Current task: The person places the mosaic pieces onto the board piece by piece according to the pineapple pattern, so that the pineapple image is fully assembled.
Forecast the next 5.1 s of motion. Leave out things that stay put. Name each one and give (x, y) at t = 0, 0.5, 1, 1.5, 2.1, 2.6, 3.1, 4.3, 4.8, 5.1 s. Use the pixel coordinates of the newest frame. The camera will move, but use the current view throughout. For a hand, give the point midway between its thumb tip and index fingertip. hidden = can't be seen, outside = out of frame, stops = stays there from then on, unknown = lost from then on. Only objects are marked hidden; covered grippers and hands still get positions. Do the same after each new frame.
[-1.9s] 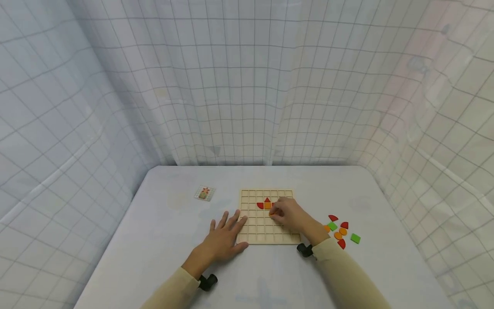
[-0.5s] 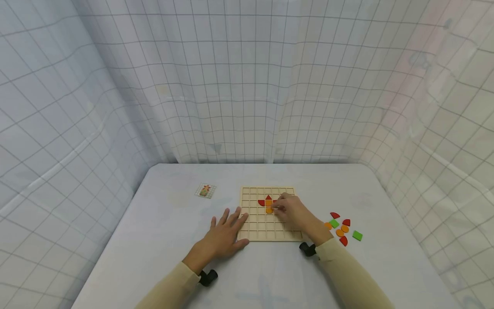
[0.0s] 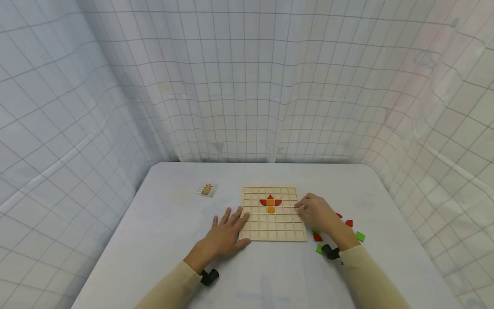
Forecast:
red quarter-circle mosaic piece: (339, 215) (337, 214) (336, 213) (334, 215) (322, 210) (308, 204) (292, 206) (279, 210) stops
right hand: (288, 209) (314, 211) (324, 217) (323, 217) (311, 210) (296, 206) (280, 209) (271, 211) stops

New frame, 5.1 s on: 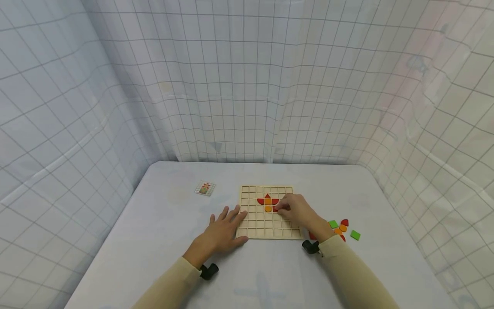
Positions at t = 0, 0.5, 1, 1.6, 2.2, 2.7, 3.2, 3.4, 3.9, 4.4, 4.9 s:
red quarter-circle mosaic piece: (313, 236) (313, 236) (313, 236) (313, 234) (313, 233) (313, 231) (305, 224) (299, 220) (284, 210) (272, 208) (262, 208)
right hand: (269, 211) (285, 211) (300, 226) (301, 238) (301, 237) (302, 234) (293, 226) (288, 222) (274, 213) (262, 210) (253, 209)

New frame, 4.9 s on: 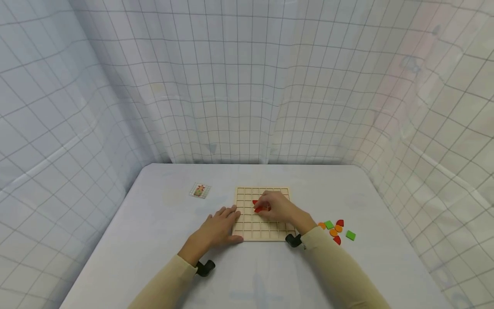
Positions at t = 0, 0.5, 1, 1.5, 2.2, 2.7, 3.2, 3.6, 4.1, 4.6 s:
right hand: (249, 211) (248, 213) (248, 212) (248, 212) (248, 211) (257, 212) (283, 215) (299, 220) (299, 230) (298, 229)

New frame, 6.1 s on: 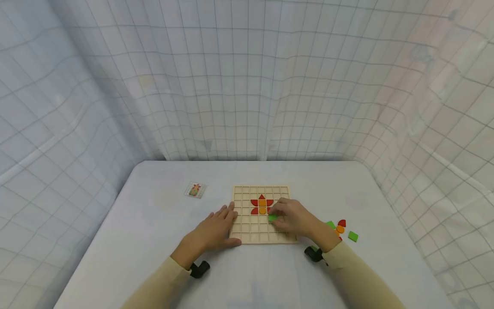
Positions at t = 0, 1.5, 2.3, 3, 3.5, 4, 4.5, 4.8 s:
orange round mosaic piece: (323, 227) (323, 227) (323, 227) (323, 227) (322, 226) (312, 222) (296, 217) (288, 218)
right hand: (263, 219) (258, 221) (291, 225) (316, 228) (313, 228) (304, 222) (287, 218) (278, 219)

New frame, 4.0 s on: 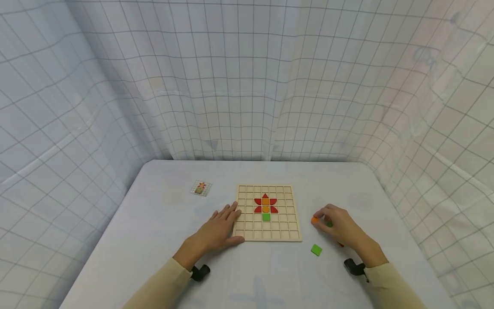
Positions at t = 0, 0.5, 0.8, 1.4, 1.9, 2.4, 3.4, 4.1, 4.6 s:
orange round mosaic piece: (315, 221) (299, 216) (290, 216) (278, 217) stops
right hand: (306, 221) (290, 217) (280, 217) (269, 219) (268, 220) (267, 221) (285, 220) (323, 229) (334, 232)

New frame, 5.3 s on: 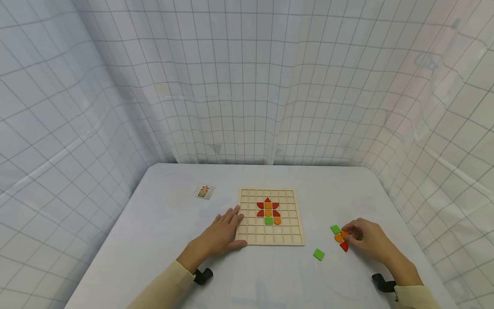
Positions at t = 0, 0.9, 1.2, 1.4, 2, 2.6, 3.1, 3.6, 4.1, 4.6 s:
orange round mosaic piece: (345, 233) (333, 225) (326, 224) (320, 222) (302, 219) (286, 219) (275, 219) (267, 220) (263, 221) (261, 221)
right hand: (334, 236) (322, 228) (316, 226) (311, 225) (292, 221) (276, 220) (266, 221) (258, 221) (254, 223) (253, 223)

